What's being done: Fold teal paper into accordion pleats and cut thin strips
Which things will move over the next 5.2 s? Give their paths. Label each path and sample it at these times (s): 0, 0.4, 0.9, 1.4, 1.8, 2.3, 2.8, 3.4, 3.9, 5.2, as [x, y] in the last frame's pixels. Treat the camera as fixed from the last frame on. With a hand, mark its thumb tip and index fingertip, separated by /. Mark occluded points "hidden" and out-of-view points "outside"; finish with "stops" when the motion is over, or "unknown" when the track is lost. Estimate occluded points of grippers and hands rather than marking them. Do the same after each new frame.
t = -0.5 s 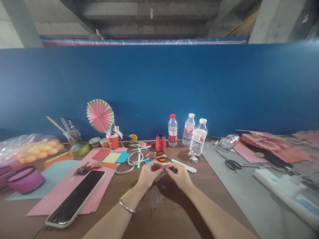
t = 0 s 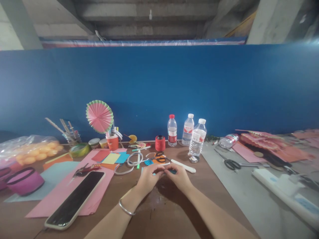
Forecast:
right hand: [167, 171]/[166, 171] [166, 168]/[166, 163] [166, 168]/[165, 169] [167, 167]/[167, 168] [170, 166]/[170, 170] [169, 166]/[168, 166] [173, 163]/[170, 166] [170, 165]/[170, 169] [171, 162]/[169, 164] [163, 173]/[165, 178]

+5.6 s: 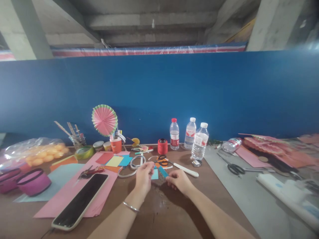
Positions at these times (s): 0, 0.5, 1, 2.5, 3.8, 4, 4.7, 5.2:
teal paper square: [163, 173] [164, 174] [166, 173] [166, 177] [167, 172] [170, 173] [167, 172] [167, 173]
left hand: [152, 164]/[151, 165] [164, 170]/[164, 174] [164, 173]/[165, 173] [166, 173]/[165, 180] [164, 174]/[164, 173] stops
right hand: [167, 177]/[169, 182] [167, 179]/[169, 184] [170, 174]/[171, 176] [168, 175]/[169, 179] [170, 173]/[170, 173] [168, 178]/[167, 169] [170, 173]/[170, 172] [170, 173]/[170, 174]

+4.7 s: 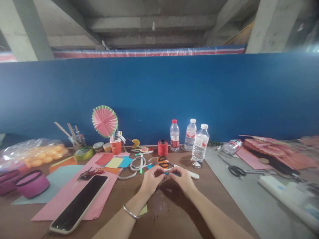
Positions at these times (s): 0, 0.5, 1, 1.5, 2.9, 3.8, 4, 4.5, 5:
left hand: [164, 175]/[164, 173] [164, 176]/[165, 174] [164, 175]/[166, 174] [165, 176]/[165, 175] [169, 175]/[169, 176] [167, 176]/[172, 172] [167, 177]/[172, 171] [168, 177]/[174, 171] [168, 176]/[170, 170]
right hand: [170, 174]/[170, 173] [171, 175]/[171, 175] [169, 175]/[169, 173] [171, 175]/[170, 173] [170, 172]/[169, 173] [172, 171]/[171, 174] [172, 171]/[171, 173] [173, 171]/[172, 173] [178, 166]/[175, 170]

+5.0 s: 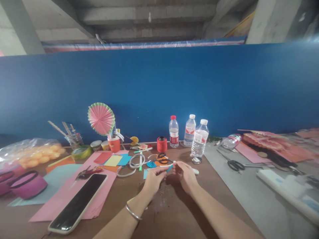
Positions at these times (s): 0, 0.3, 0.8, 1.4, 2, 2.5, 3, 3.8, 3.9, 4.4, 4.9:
teal paper square: [169, 169] [171, 169] [169, 172] [167, 172] stops
left hand: [167, 173]/[170, 167] [168, 174]/[171, 170] [165, 175]/[169, 171] [167, 173]/[168, 179] [163, 168]/[166, 171] [165, 174]/[166, 173] [164, 172]/[164, 170] [164, 174]/[165, 171] [163, 174]/[166, 169] [167, 174]/[166, 181] [164, 172]/[166, 172]
right hand: [178, 163]/[175, 166] [168, 173]/[169, 174] [176, 163]/[171, 172] [170, 170]/[171, 177] [172, 168]/[176, 176] [169, 171]/[169, 175] [170, 173]/[169, 174] [169, 174]/[169, 180] [169, 173]/[170, 179] [169, 175]/[170, 182] [170, 173]/[170, 179]

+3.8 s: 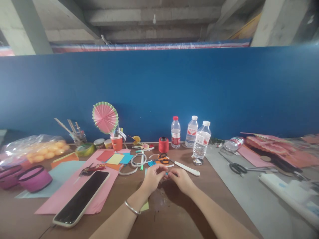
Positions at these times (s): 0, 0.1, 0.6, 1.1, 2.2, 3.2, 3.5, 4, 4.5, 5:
left hand: [165, 174]/[166, 170] [164, 173]/[167, 169] [168, 174]/[167, 180] [165, 171]/[167, 172] [163, 170]/[165, 169] [165, 170]/[166, 172] [164, 168]/[161, 171] [165, 169]/[161, 172] [163, 168]/[162, 171] [163, 169]/[163, 166]
right hand: [170, 174]/[169, 180] [170, 173]/[171, 179] [170, 174]/[171, 182] [171, 173]/[171, 179] [169, 174]/[167, 172] [170, 174]/[167, 171] [169, 174]/[168, 172] [170, 171]/[169, 173] [175, 165]/[175, 169] [171, 170]/[169, 170]

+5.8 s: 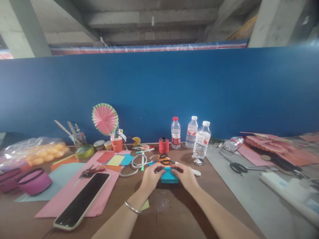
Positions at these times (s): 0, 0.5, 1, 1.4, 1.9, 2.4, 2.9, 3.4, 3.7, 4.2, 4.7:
right hand: [173, 170]/[171, 167] [173, 169]/[172, 171] [173, 171]/[171, 170] [172, 174]/[171, 173] [172, 172]/[171, 172] [173, 171]/[171, 169] [174, 170]/[172, 170] [173, 170]/[172, 169] [170, 173]/[170, 175] [169, 175]/[169, 178] [169, 175]/[170, 178]

